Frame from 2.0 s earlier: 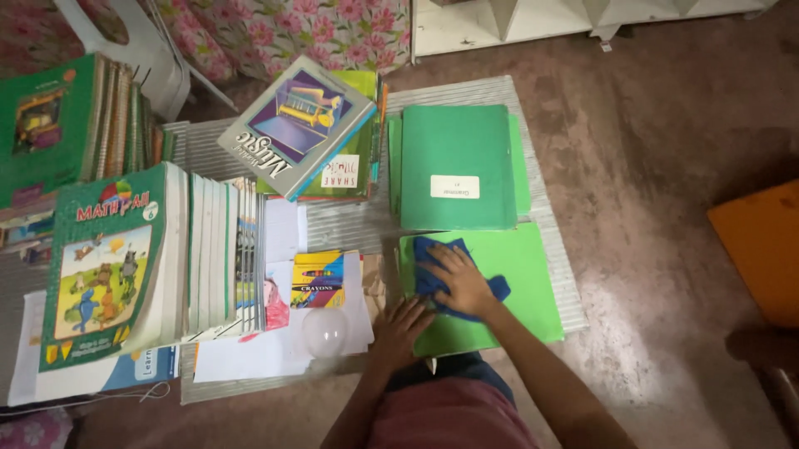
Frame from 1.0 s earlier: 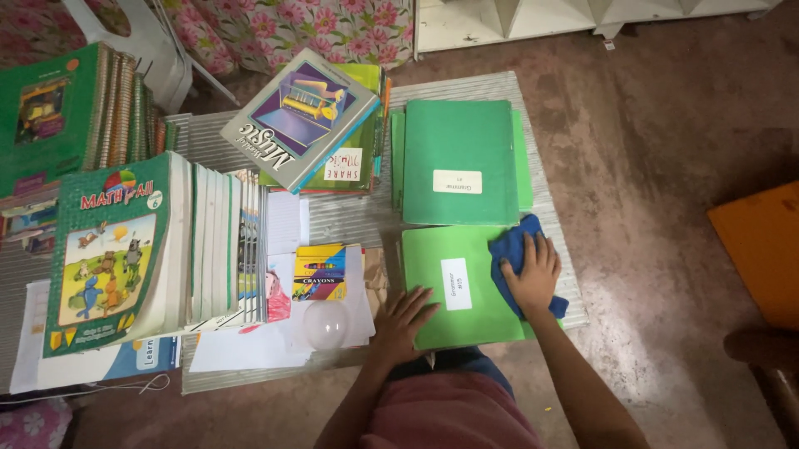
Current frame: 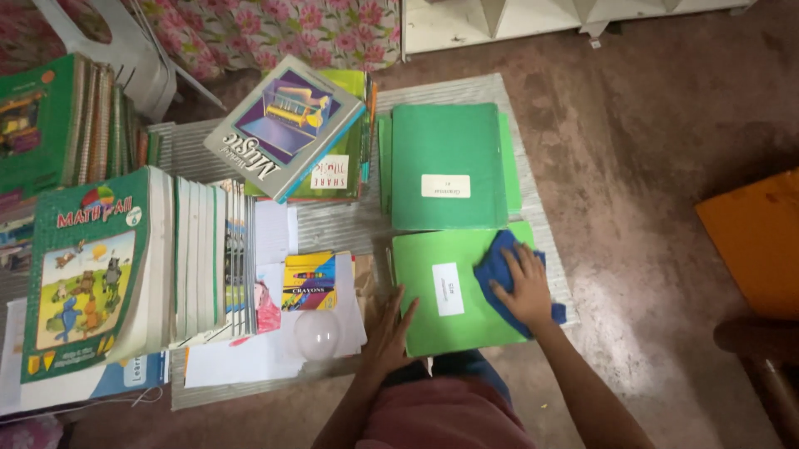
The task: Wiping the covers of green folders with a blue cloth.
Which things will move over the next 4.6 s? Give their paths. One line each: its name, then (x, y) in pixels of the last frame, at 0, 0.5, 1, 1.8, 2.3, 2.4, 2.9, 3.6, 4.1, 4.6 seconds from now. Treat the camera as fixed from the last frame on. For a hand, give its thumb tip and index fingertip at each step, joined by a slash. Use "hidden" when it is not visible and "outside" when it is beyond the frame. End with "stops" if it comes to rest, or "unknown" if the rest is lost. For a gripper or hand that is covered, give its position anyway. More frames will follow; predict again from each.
blue cloth: (512, 282) (469, 318) (431, 288) (439, 289) (459, 324) (435, 325) (538, 304) (634, 334) (578, 304) (425, 300)
light green folder with white label: (467, 289) (467, 289) (467, 289) (467, 289) (467, 289) (467, 289) (467, 289) (525, 313) (466, 304) (471, 302)
left hand: (435, 353)/(418, 300) (429, 345)/(414, 295) (419, 333)/(410, 295) (424, 339)/(403, 296) (429, 348)/(405, 295) (426, 343)/(407, 297) (411, 331)/(435, 307) (456, 283)/(455, 267) (417, 302)/(396, 299) (392, 284)/(380, 291)
right hand: (488, 285)/(502, 250) (454, 328)/(449, 292) (415, 306)/(410, 268) (427, 301)/(426, 261) (443, 336)/(443, 294) (424, 341)/(418, 298) (529, 291)/(551, 267) (620, 296)/(595, 296) (596, 297)/(604, 290) (407, 329)/(411, 293)

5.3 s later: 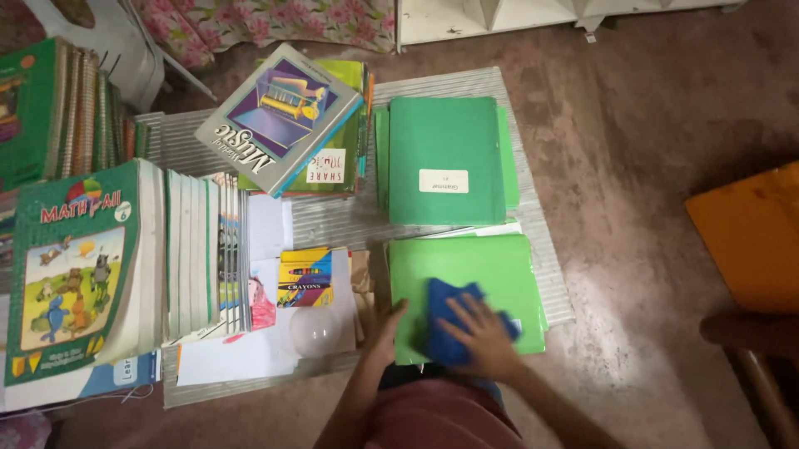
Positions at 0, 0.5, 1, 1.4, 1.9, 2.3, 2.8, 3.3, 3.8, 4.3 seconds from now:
blue cloth: (459, 321) (472, 287) (347, 288) (347, 288) (347, 288) (347, 288) (347, 288) (347, 288) (371, 294) (508, 259)
light green folder with white label: (466, 297) (463, 290) (483, 306) (626, 284) (473, 172) (445, 151) stops
left hand: (401, 297)/(398, 300) (405, 301)/(409, 298) (445, 348)/(451, 312) (534, 367)/(565, 347) (411, 210)/(390, 183) (406, 200)/(389, 173) (400, 194)/(383, 168) (399, 199)/(382, 176) (368, 255)/(366, 252) (408, 296)/(395, 256)
right hand: (447, 367)/(437, 316) (462, 302)/(469, 262) (533, 297)/(539, 272) (689, 326)/(688, 311) (529, 160)/(540, 144) (472, 173)/(503, 153) (467, 170)/(496, 153) (467, 169)/(495, 154) (407, 246)/(401, 223) (478, 261)/(500, 242)

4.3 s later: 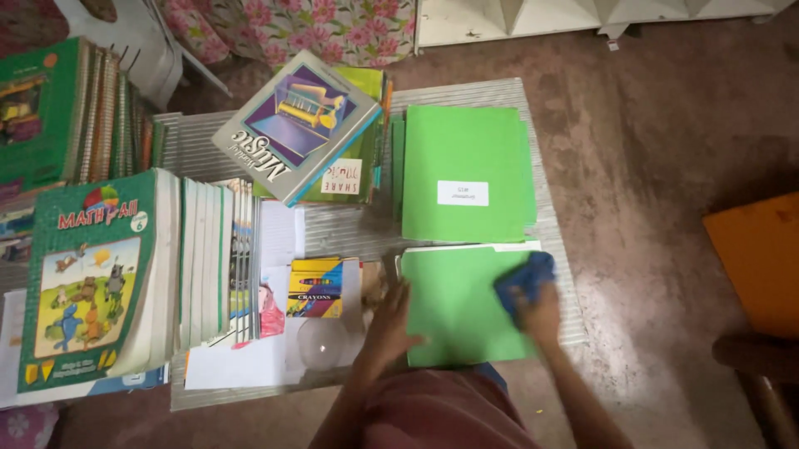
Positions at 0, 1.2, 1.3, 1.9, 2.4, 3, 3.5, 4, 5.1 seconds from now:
blue cloth: (524, 283) (524, 288) (484, 318) (541, 318) (529, 306) (494, 324) (464, 288) (580, 339) hidden
plain green tabbed folder: (469, 306) (469, 306) (469, 306) (469, 306) (469, 306) (469, 306) (469, 306) (469, 306) (490, 280)
left hand: (426, 324)/(414, 283) (450, 364)/(418, 296) (437, 347)/(417, 296) (473, 371)/(476, 306) (473, 364)/(468, 311) (475, 357)/(478, 318) (471, 349)/(473, 315) (477, 356)/(483, 309) (427, 314)/(409, 288)
right hand: (498, 291)/(521, 273) (507, 312)/(510, 269) (473, 331)/(472, 294) (534, 348)/(526, 307) (531, 331)/(509, 308) (491, 343)/(476, 325) (463, 315)/(446, 291) (568, 362)/(565, 331) (571, 307)/(544, 287)

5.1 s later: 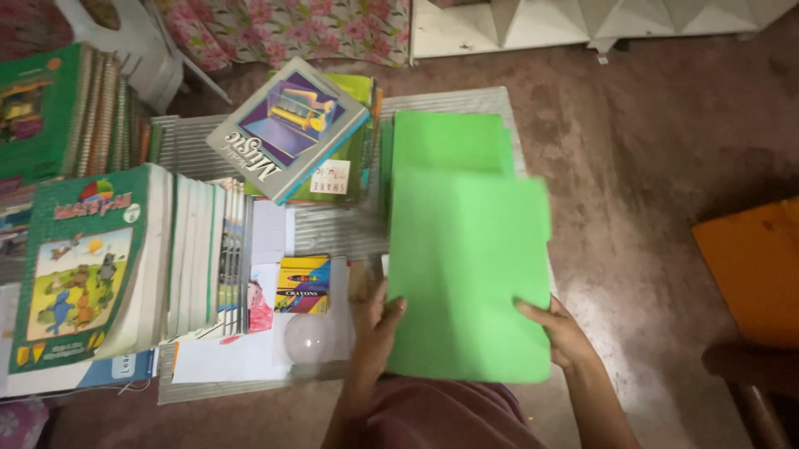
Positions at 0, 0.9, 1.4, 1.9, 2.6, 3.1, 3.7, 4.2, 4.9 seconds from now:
blue cloth: hidden hidden (485, 270) (485, 270) (485, 270) (485, 270) (450, 281) (418, 284) (451, 319)
plain green tabbed folder: (468, 277) (458, 277) (435, 232) (461, 234) (447, 179) (444, 168) (448, 181) stops
left hand: (401, 304)/(388, 281) (335, 257)/(370, 251) (456, 286)/(467, 293) (420, 238)/(401, 233) (408, 202)/(391, 177) (399, 205)/(384, 182) (397, 278)/(381, 254) (385, 280)/(381, 253) (385, 280)/(379, 254)
right hand: (541, 301)/(519, 283) (533, 262)/(507, 255) (460, 300)/(451, 268) (507, 258)/(515, 234) (480, 211)/(497, 188) (492, 221)/(513, 196) (433, 318)/(444, 271) (424, 313)/(419, 271) (450, 355)/(449, 310)

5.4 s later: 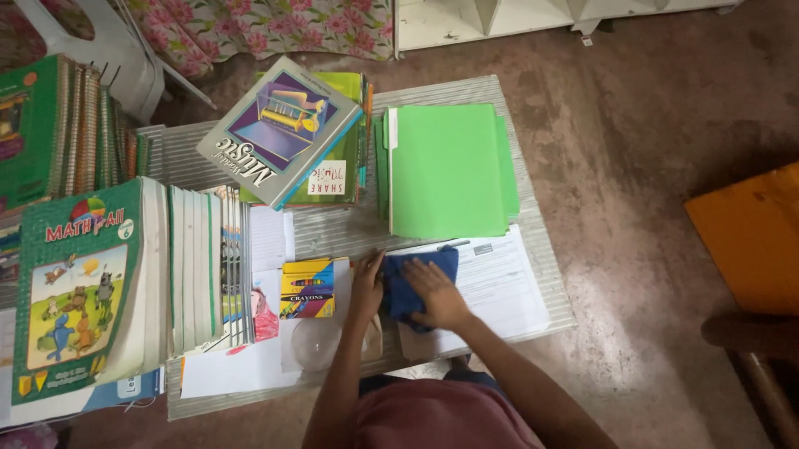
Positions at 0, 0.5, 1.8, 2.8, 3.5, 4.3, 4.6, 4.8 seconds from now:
blue cloth: (418, 284) (493, 289) (476, 281) (504, 294) (530, 288) (545, 312) (469, 304) (465, 277)
bundle of white printed papers: (467, 292) (467, 292) (467, 292) (467, 292) (463, 297) (473, 296) (392, 253) (411, 254)
left hand: (382, 276)/(386, 248) (398, 266)/(384, 249) (391, 257)/(390, 247) (413, 260)/(402, 246) (434, 266)/(417, 259) (436, 318)/(447, 281) (352, 298)/(346, 254) (366, 283)/(349, 258)
right hand: (413, 315)/(408, 269) (471, 306)/(492, 269) (454, 300)/(469, 261) (479, 309)/(497, 275) (504, 292)/(532, 269) (544, 324)/(556, 307) (471, 310)/(458, 287) (468, 291)/(466, 273)

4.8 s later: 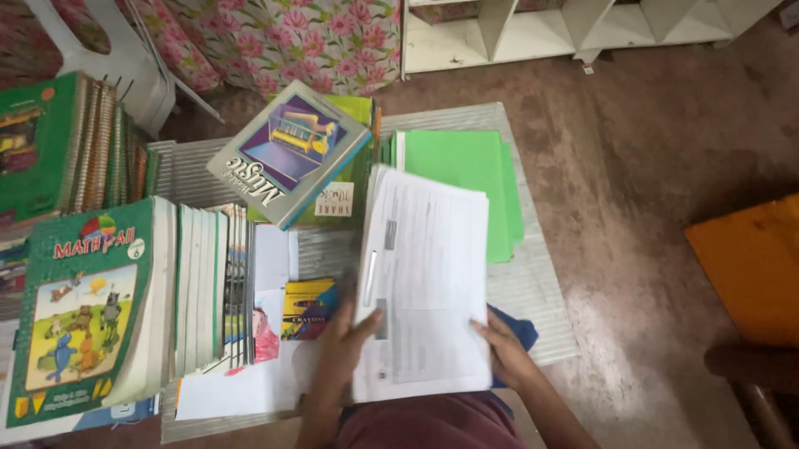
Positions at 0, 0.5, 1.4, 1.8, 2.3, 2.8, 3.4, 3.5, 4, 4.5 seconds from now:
blue cloth: (514, 334) (514, 334) (432, 303) (298, 165) (294, 150) stops
bundle of white printed papers: (424, 284) (458, 189) (456, 190) (456, 190) (453, 195) (451, 220) (450, 223) (452, 226) (463, 230) (486, 280)
left hand: (379, 313)/(360, 285) (424, 219)/(399, 197) (429, 323)/(419, 292) (306, 166)/(265, 159) (413, 239)/(390, 220) (409, 256)/(383, 241) (410, 240)/(383, 232) (407, 238)/(378, 222) (429, 259)/(410, 242) (375, 239)/(393, 254)
right hand: (479, 321)/(476, 301) (489, 225)/(512, 202) (445, 297)/(443, 292) (500, 206)/(513, 193) (491, 221)/(499, 221) (484, 244)/(505, 249) (492, 237)/(486, 250) (505, 238)/(492, 248) (501, 281)/(475, 269) (532, 318)/(525, 314)

